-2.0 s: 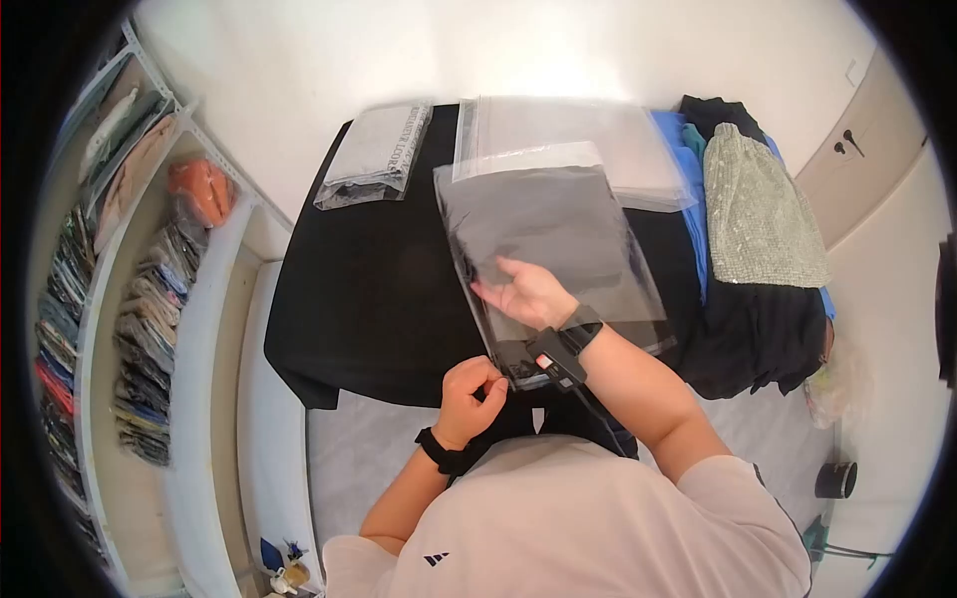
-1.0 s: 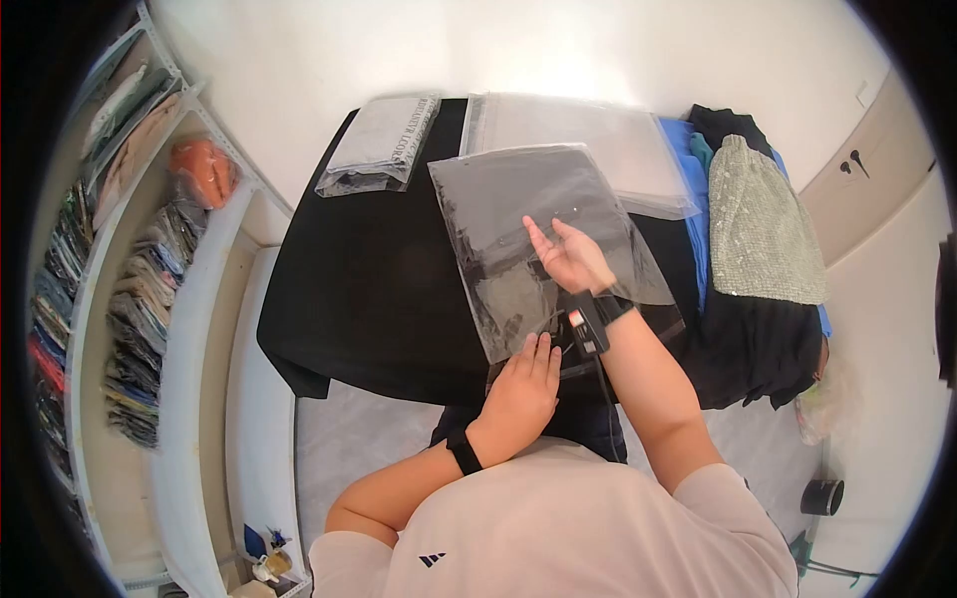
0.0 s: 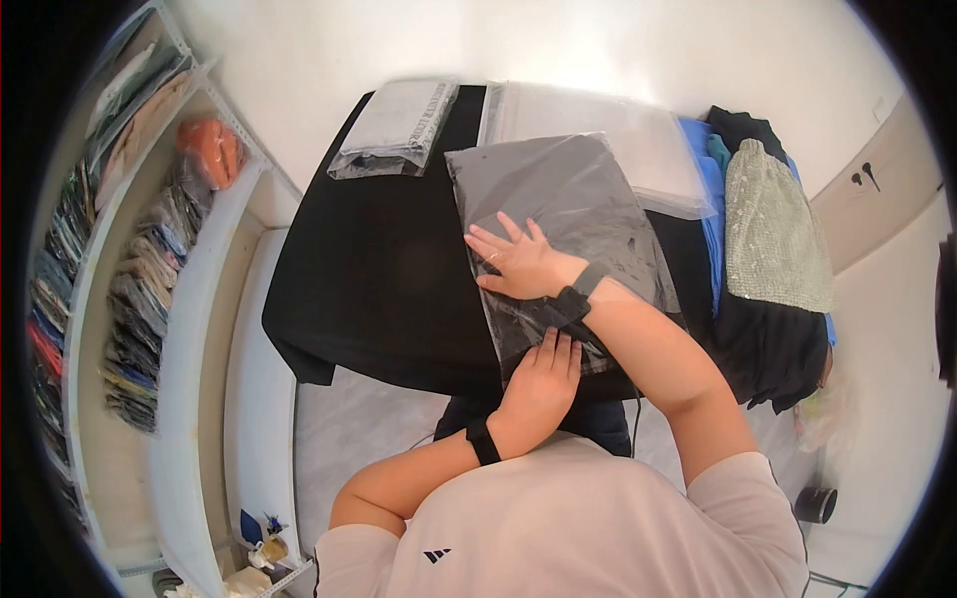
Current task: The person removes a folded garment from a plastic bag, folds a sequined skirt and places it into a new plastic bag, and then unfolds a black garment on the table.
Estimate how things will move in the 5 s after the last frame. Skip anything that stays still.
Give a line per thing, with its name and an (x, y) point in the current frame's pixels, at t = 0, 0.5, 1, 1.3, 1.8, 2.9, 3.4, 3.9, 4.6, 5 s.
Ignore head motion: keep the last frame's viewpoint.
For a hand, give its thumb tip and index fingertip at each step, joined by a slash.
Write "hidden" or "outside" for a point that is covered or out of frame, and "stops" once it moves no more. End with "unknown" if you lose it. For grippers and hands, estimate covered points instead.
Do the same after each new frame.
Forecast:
gray garment in clear plastic bag: (556, 236) (557, 253) (560, 257) (560, 285) (564, 286) (599, 180) (608, 170) (581, 296) stops
left hand: (566, 382)/(573, 346) (504, 412)/(523, 391) (443, 298)/(440, 314) (438, 339)/(434, 353) (462, 344)/(483, 310) (457, 83)/(474, 107) (457, 86)/(478, 106) (475, 364)/(487, 355) (458, 323)/(461, 342) (468, 310)/(462, 329)
right hand: (482, 286)/(470, 241) (605, 422)/(586, 375) (636, 300)/(641, 319) (658, 356)/(660, 362) (652, 346)/(647, 321) (738, 140)/(715, 154) (758, 151)/(723, 157) (679, 366)/(667, 356) (680, 348)/(669, 364) (681, 341)/(668, 363)

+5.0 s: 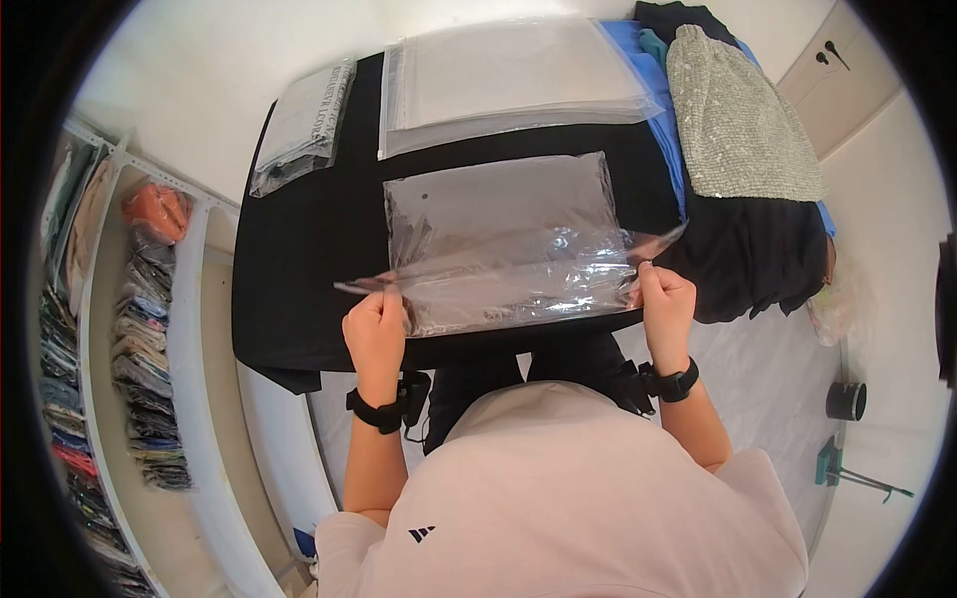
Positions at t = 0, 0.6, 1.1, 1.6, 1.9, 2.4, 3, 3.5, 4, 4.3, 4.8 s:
left hand: (393, 289)/(397, 309) (393, 283)/(395, 309) (427, 281)/(393, 221) (489, 289)/(488, 224) (489, 288)/(490, 225) (491, 292)/(493, 232) (488, 294)/(491, 233) (516, 270)/(518, 200) (517, 248)/(506, 186) (518, 247)/(508, 185) (495, 249)/(511, 193)
right hand: (642, 264)/(632, 291) (648, 263)/(645, 262) (510, 287)/(511, 242) unknown

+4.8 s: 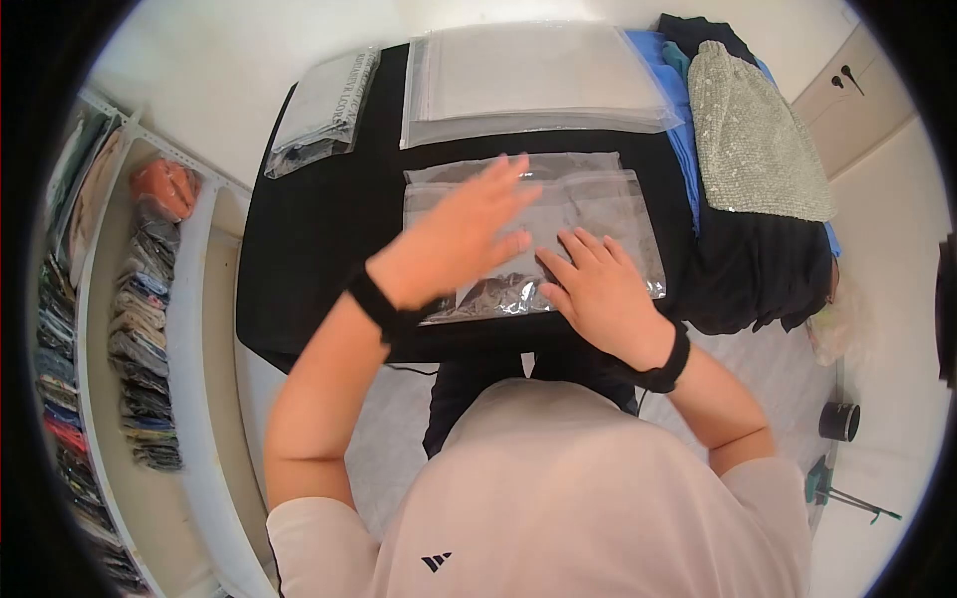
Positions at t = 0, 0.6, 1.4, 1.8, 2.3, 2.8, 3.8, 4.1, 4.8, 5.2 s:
gray garment in clear plastic bag: (526, 239) (522, 235) (523, 232) (507, 239) (493, 240) (496, 250) (508, 260) (467, 258) (318, 77) (322, 86)
left hand: (519, 245)/(538, 192) (498, 304)/(496, 249) (428, 303)/(434, 273) (373, 269)/(368, 288) (357, 184)/(375, 212) (395, 251)/(384, 265) (421, 247)/(445, 254) (354, 224)/(377, 223) (283, 107)/(295, 99) (289, 103)/(305, 99)
right hand: (547, 290)/(547, 254) (557, 283)/(556, 241) (640, 310)/(627, 258) (629, 280)/(613, 246) (594, 155)/(587, 178) (589, 221)/(589, 227) (610, 236)/(609, 228) (608, 241)/(600, 243) (631, 241)/(614, 250) (629, 235)/(611, 249)

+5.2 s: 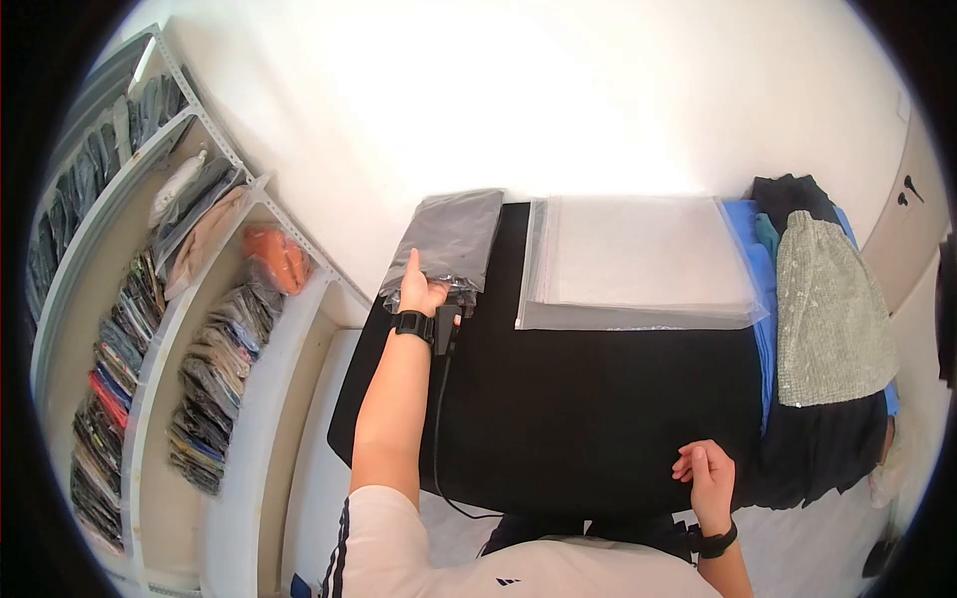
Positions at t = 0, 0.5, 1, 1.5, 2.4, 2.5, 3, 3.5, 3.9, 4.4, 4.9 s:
pale green sequined skirt: (831, 314) (831, 314) (831, 314) (831, 314) (891, 282) (900, 272) (624, 506) (642, 461) (665, 403) (649, 416) (634, 416)
left hand: (416, 249)/(431, 247) (452, 323)/(442, 342) (486, 355)/(471, 370) (499, 363)/(479, 373) (497, 370)/(476, 383) (497, 370)/(476, 384) (490, 394)/(487, 408) (554, 403)/(539, 398) (537, 278)/(547, 278) (492, 369)/(486, 348) (493, 464)/(479, 448)
right hand: (699, 445)/(682, 455) (697, 455)/(681, 462) (694, 465)/(684, 468) (789, 392)/(789, 379) (915, 208)/(904, 204) (928, 194)/(915, 189) (644, 481)/(639, 441) (710, 374)/(715, 361) (782, 302)/(757, 286) (798, 389)/(798, 371) (763, 462)/(769, 448)

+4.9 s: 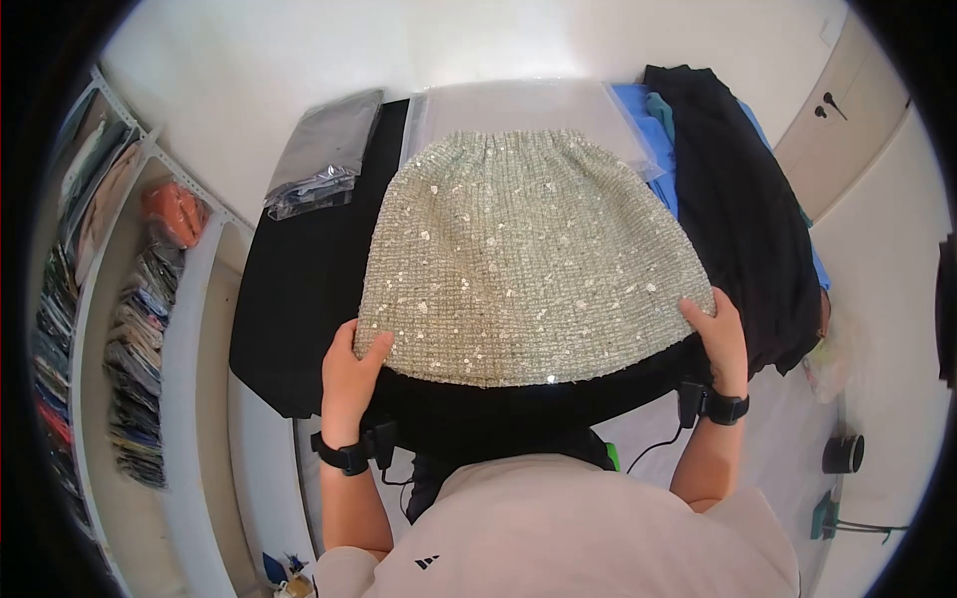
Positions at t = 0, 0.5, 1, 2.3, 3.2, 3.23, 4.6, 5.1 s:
left hand: (382, 333)/(367, 321) (366, 356)/(359, 341) (492, 373)/(514, 329) (533, 373)/(560, 342) (548, 375)/(574, 351) (548, 374)/(575, 350) (541, 379)/(572, 349) (543, 394)/(575, 354)
right hand: (686, 301)/(690, 290) (704, 327)/(697, 306) (577, 390)/(545, 350) (614, 376)/(617, 359) (561, 163)/(582, 152) (560, 163)/(575, 144) (525, 185)/(542, 194) (569, 315)/(541, 277)

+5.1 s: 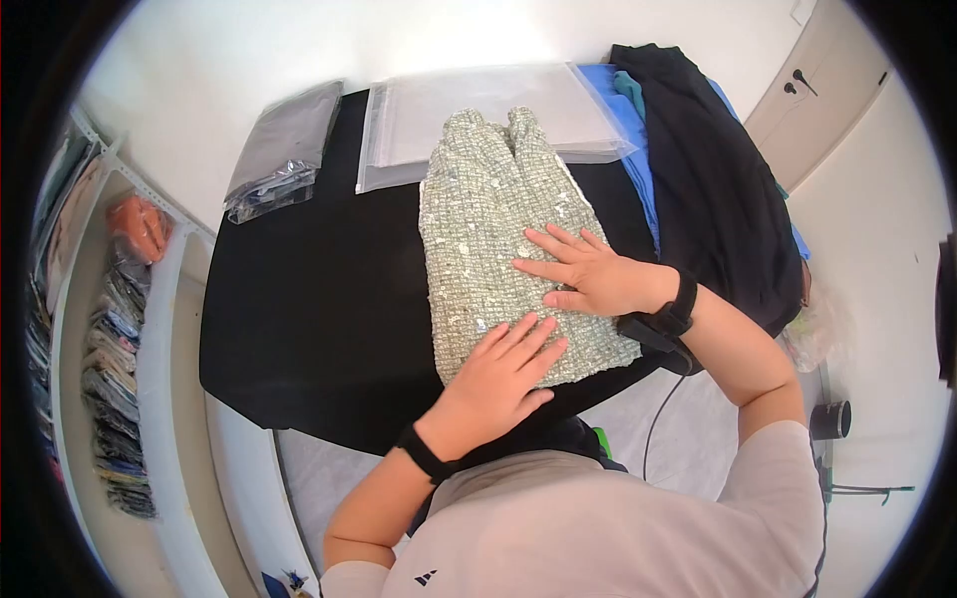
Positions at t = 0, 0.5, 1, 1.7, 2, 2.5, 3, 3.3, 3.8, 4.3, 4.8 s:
pale green sequined skirt: (517, 251) (523, 258) (530, 266) (509, 294) stops
left hand: (532, 387)/(564, 342) (428, 379)/(484, 339) (436, 362)/(485, 336) (436, 375)/(474, 318) (412, 343)/(474, 297) (503, 236)/(507, 189) (500, 247)/(506, 213) (500, 258)/(500, 234) (505, 276)/(513, 228) (503, 264)/(504, 242) (504, 277)/(514, 240)
right hand: (552, 301)/(519, 263) (623, 324)/(592, 304) (628, 365)/(613, 340) (530, 264)/(513, 217) (539, 243)/(521, 206) (521, 174)/(512, 144) (520, 146)/(509, 147) (500, 160)/(499, 160) (538, 187)/(514, 159) (543, 280)/(533, 230) (533, 192)/(535, 150)

